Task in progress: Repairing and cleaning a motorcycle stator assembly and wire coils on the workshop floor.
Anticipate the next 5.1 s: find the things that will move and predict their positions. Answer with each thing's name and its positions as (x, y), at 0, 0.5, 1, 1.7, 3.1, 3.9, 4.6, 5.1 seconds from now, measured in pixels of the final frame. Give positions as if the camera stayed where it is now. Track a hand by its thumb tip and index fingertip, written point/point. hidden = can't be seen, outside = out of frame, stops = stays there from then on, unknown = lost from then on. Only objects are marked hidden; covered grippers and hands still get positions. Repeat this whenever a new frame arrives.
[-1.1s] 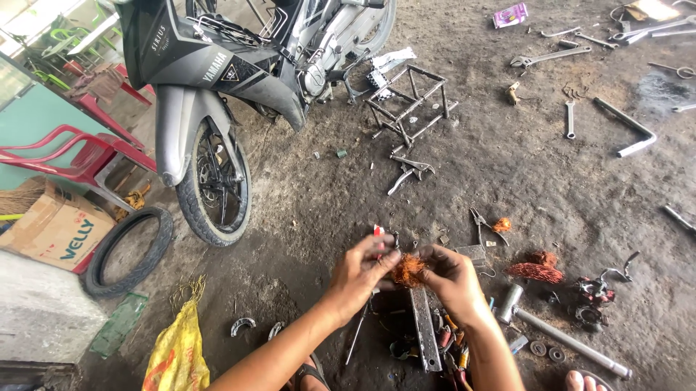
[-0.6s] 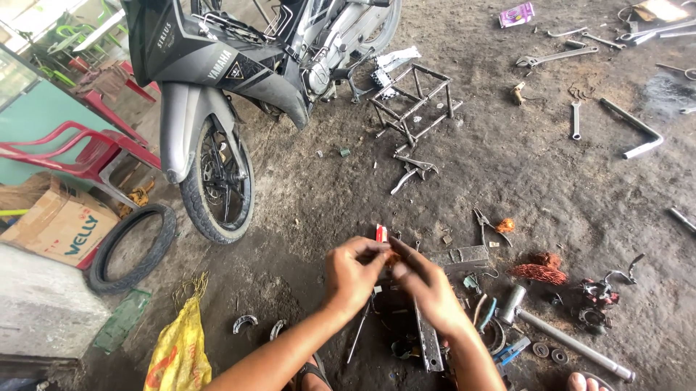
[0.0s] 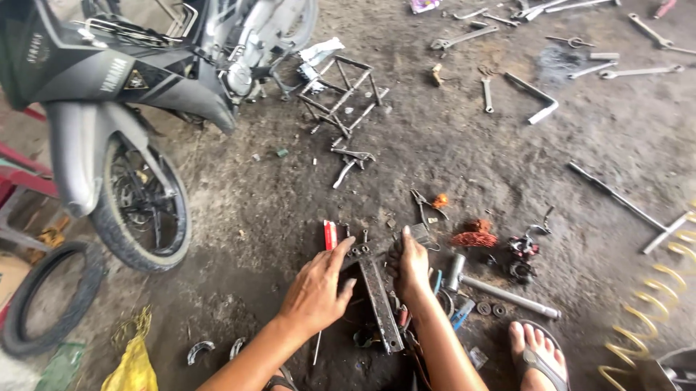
small tangled copper wire ball: hidden hidden hidden (354, 257) (341, 270) (427, 247) (490, 231) (490, 231)
left hand: (353, 280)/(348, 234) (386, 315)/(397, 270) (373, 318)/(385, 283) (343, 275)/(342, 235) (334, 277)/(337, 267) (362, 276)/(354, 255) (238, 198)/(278, 189) (207, 224)/(285, 205)
right hand: (407, 229)/(405, 253) (485, 207)/(484, 216) (486, 216)/(486, 211) (372, 262)/(355, 243) (345, 285)/(345, 262) (474, 218)/(485, 204) (361, 279)/(375, 255) unknown

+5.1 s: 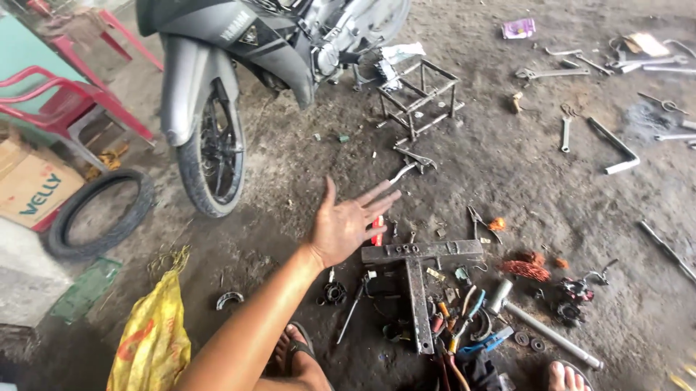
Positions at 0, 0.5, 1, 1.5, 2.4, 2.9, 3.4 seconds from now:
dark cloth rag: (478, 371) (436, 341) (388, 305) (362, 275) (351, 232) (403, 226) (368, 230)
left hand: (323, 178)/(388, 182) (291, 191)/(337, 174) (367, 253)/(370, 251) (315, 209)/(326, 209) (350, 205)/(363, 197) (413, 250)/(396, 219) (365, 238)/(371, 241)

